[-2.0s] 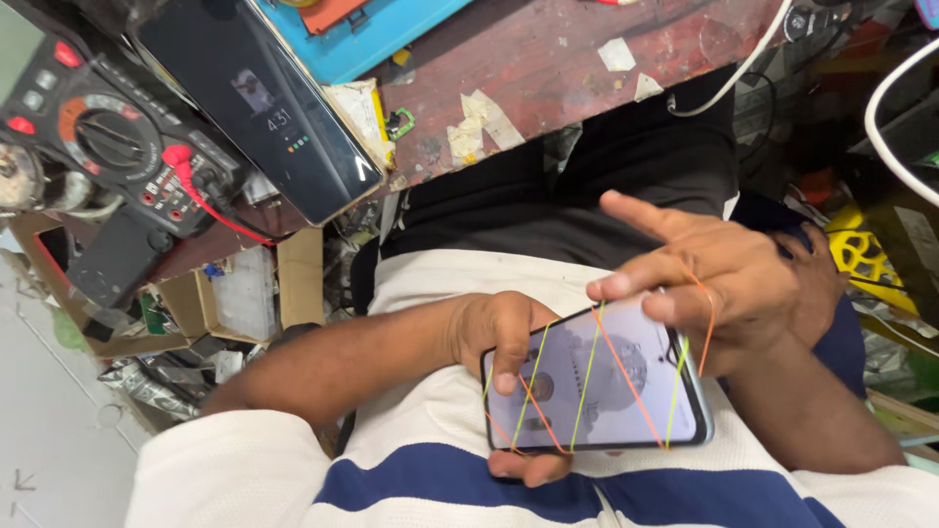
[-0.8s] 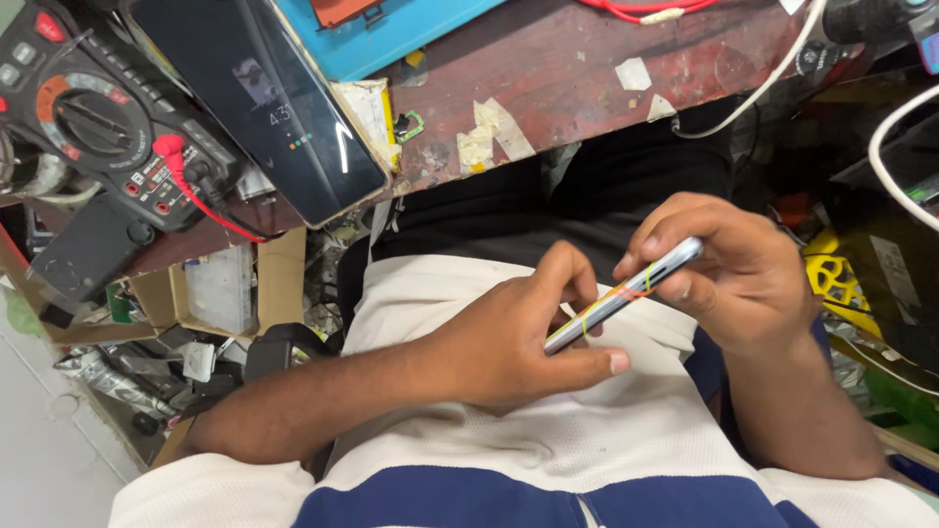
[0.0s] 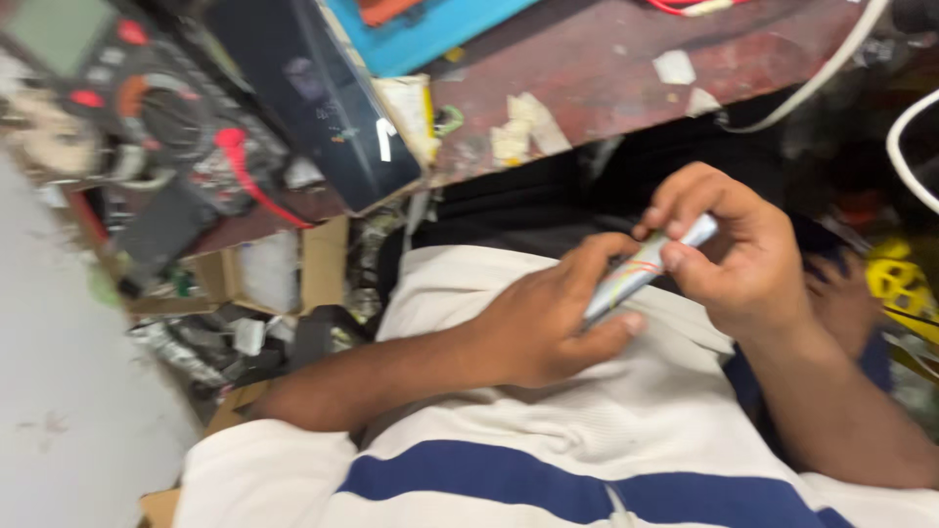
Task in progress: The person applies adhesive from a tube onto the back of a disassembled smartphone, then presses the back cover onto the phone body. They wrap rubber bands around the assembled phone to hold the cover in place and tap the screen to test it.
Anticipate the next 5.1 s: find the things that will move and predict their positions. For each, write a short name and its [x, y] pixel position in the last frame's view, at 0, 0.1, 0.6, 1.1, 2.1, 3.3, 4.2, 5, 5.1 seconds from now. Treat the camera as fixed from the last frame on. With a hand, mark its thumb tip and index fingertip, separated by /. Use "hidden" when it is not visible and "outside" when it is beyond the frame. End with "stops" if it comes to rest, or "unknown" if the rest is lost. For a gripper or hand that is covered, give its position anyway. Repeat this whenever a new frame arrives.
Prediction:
smartphone wrapped in rubber bands: [646, 270] [638, 272] [649, 268] [643, 274] [644, 261] [673, 189] stops
orange rubber band: [641, 267] [630, 272] [643, 270] [632, 271] [637, 258] [673, 125] [670, 123] [675, 119] [676, 116]
left hand: [631, 326]/[627, 245] [639, 339]/[626, 246] [645, 329]/[631, 240] [645, 327]/[628, 237] [660, 319]/[633, 227] outside [494, 21]/outside outside outside
right hand: [663, 253]/[675, 239] [653, 255]/[677, 244] [705, 250]/[691, 201] [660, 274]/[680, 265] [658, 255]/[650, 218] [686, 198]/[673, 143] [675, 199]/[668, 145] [684, 195]/[672, 143] [685, 195]/[672, 143]

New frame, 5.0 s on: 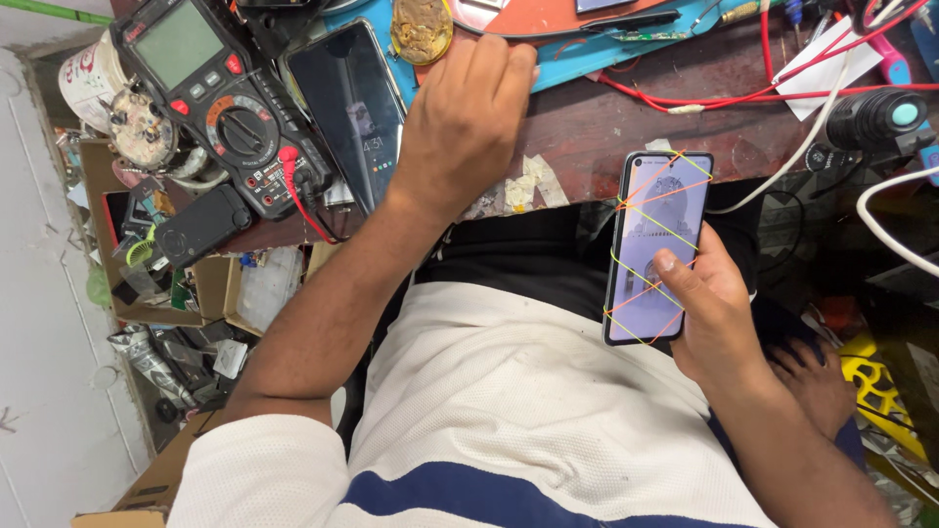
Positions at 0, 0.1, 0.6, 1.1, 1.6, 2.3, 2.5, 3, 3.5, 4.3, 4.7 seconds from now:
smartphone wrapped in rubber bands: [657, 248] [657, 248] [653, 278] [652, 292] [660, 288] [654, 286] [647, 289] [635, 274] [640, 249] stops
orange rubber band: [660, 194] [661, 192] [639, 215] [634, 229] [644, 230] [634, 232] [628, 242] [628, 234] [639, 212] stops
left hand: [529, 79]/[523, 55] [518, 77]/[519, 54] [581, 233]/[601, 205] [584, 253]/[605, 236] [578, 256]/[605, 240] [589, 253]/[598, 236] [576, 271]/[596, 236] [550, 227]/[591, 199] [584, 214]/[602, 161] stops
right hand: [664, 257]/[657, 214] [665, 257]/[657, 214] [682, 249]/[634, 239] [672, 262]/[624, 241] [681, 265]/[634, 238] [671, 270]/[636, 244] [663, 281]/[635, 249] [655, 310]/[641, 240] [650, 289]/[643, 215] [653, 299]/[640, 213] [646, 310]/[643, 210]

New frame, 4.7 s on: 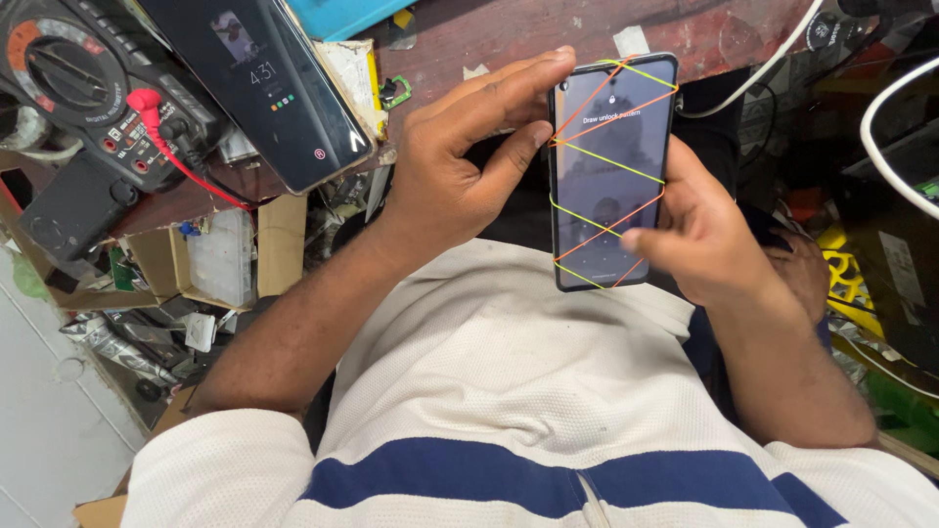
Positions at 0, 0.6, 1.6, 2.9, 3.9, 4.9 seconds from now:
left hand: [545, 128]/[558, 72] [547, 127]/[558, 74] [537, 123]/[549, 71] [554, 176]/[577, 68] [578, 210]/[576, 64] [558, 201]/[564, 68]
right hand: [625, 243]/[615, 123] [606, 241]/[613, 121] [618, 231]/[611, 126] [617, 227]/[621, 123] [630, 224]/[630, 117] [636, 207]/[625, 118]

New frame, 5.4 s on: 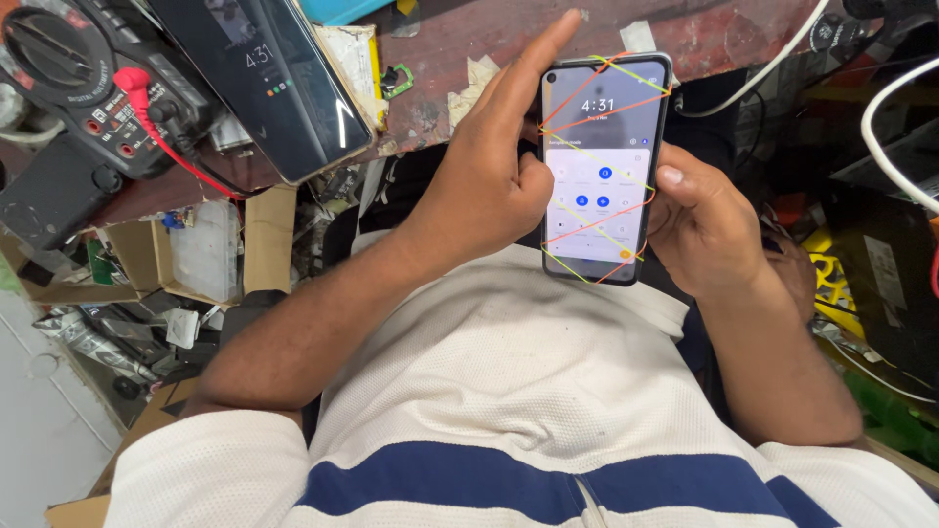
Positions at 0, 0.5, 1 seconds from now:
smartphone wrapped in rubber bands: [603, 169] [605, 169] [622, 132]
orange rubber band: [602, 114] [605, 110] [635, 55]
left hand: [522, 160]/[555, 27] [529, 158]/[553, 22] [598, 236]/[566, 26]
right hand: [674, 170]/[607, 148] [684, 167]/[611, 153] [696, 247]/[616, 156]

